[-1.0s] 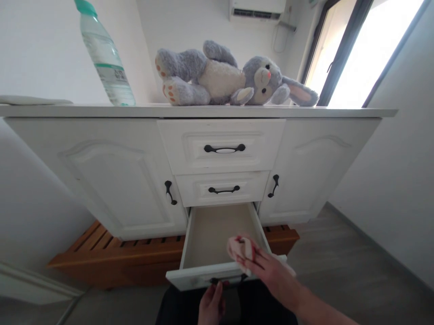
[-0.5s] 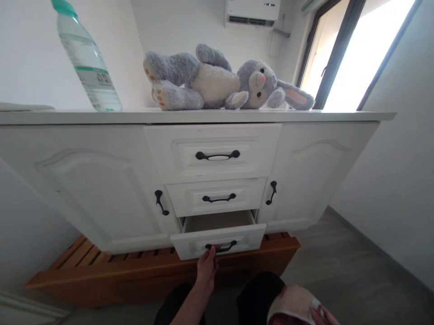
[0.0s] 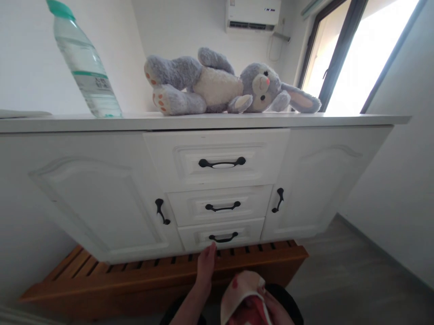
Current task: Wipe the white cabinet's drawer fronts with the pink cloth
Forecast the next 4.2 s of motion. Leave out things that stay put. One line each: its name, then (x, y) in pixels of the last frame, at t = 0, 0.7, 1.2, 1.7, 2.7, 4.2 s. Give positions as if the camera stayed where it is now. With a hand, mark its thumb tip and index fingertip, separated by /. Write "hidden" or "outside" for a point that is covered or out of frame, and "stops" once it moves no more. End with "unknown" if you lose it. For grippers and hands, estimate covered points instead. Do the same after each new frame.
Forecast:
pink patterned cloth: (244, 296) (205, 241) (258, 244) (202, 258) (245, 239) (230, 235)
left hand: (215, 244)/(217, 250) (202, 235)/(203, 236) unknown
right hand: (258, 291)/(252, 296) (201, 230)/(203, 231) (256, 232)/(259, 234) (203, 245)/(206, 247) (244, 230)/(244, 229) (216, 233)/(218, 232)

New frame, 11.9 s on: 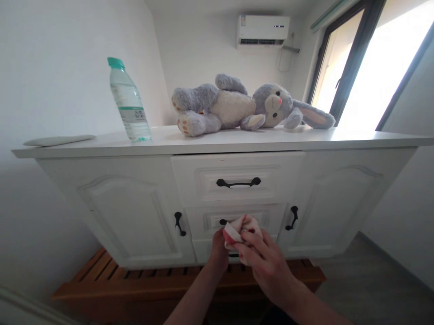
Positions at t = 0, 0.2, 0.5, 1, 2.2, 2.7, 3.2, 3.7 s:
pink patterned cloth: (241, 231) (198, 221) (190, 214) (277, 207) (203, 214) (254, 214) (242, 231) (223, 216)
right hand: (246, 250)/(235, 244) (199, 236)/(195, 231) (189, 228)/(185, 218) (281, 218)/(273, 211) (202, 228)/(197, 217) (260, 226)/(251, 214) (247, 245)/(238, 234) (230, 225)/(224, 217)

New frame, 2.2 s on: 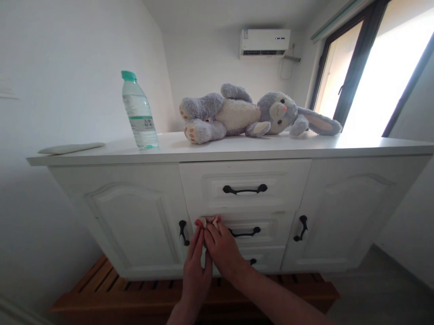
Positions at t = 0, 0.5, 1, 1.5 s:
pink patterned cloth: (208, 222) (262, 222) (248, 240) (229, 225)
left hand: (207, 249)/(204, 228) (267, 242)/(268, 222) (245, 269)/(248, 247) (232, 249)/(234, 228)
right hand: (207, 237)/(203, 225) (268, 236)/(258, 223) (254, 255)/(244, 243) (236, 234)/(230, 226)

